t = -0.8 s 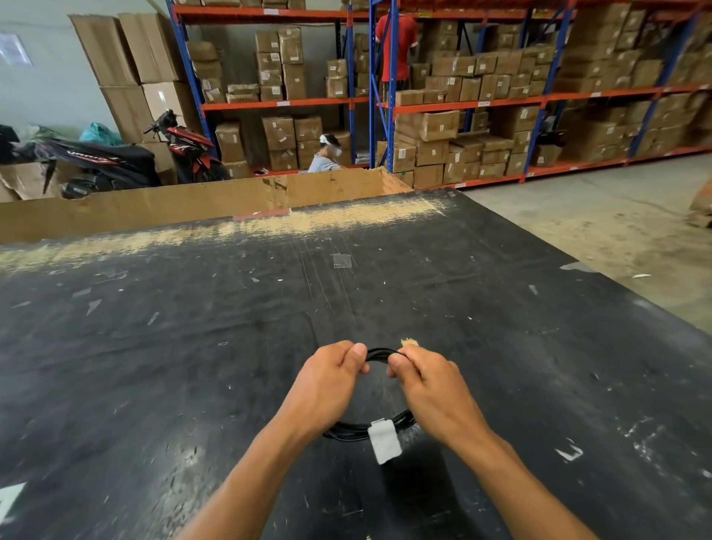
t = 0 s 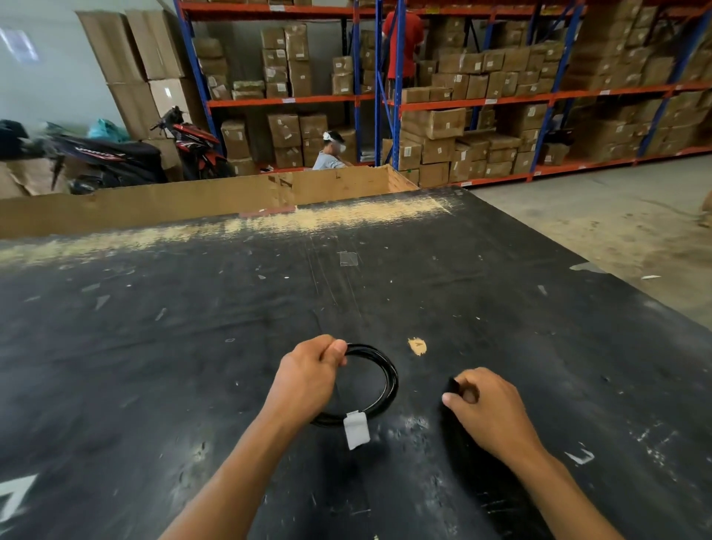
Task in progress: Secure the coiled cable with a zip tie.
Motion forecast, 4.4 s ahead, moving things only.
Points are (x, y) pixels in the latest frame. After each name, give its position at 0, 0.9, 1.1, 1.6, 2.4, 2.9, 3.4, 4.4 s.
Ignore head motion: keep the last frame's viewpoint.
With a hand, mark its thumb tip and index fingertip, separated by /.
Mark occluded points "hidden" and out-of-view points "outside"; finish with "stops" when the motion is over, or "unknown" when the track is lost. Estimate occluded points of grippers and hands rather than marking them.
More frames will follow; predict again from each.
coiled black cable with white tag: (352, 385) (372, 392) (379, 396) (378, 383) (388, 386) (394, 372) (390, 390) (220, 346)
small black cable tie: (455, 387) (407, 375) (406, 377) (400, 350) (405, 347) (413, 340) (404, 344) hidden
left hand: (337, 337)/(339, 367) (357, 337)/(358, 347) (368, 344)/(370, 350) (373, 339)/(375, 347) (389, 354)/(386, 355) (393, 350)/(394, 355) (376, 344)/(388, 349) (193, 357)/(180, 353)
right hand: (447, 394)/(455, 401) (395, 370)/(396, 362) (400, 371)/(401, 365) (397, 353)/(393, 352) (405, 350)/(400, 347) (406, 347)/(402, 337) (409, 298)/(407, 345) (251, 336)/(254, 331)

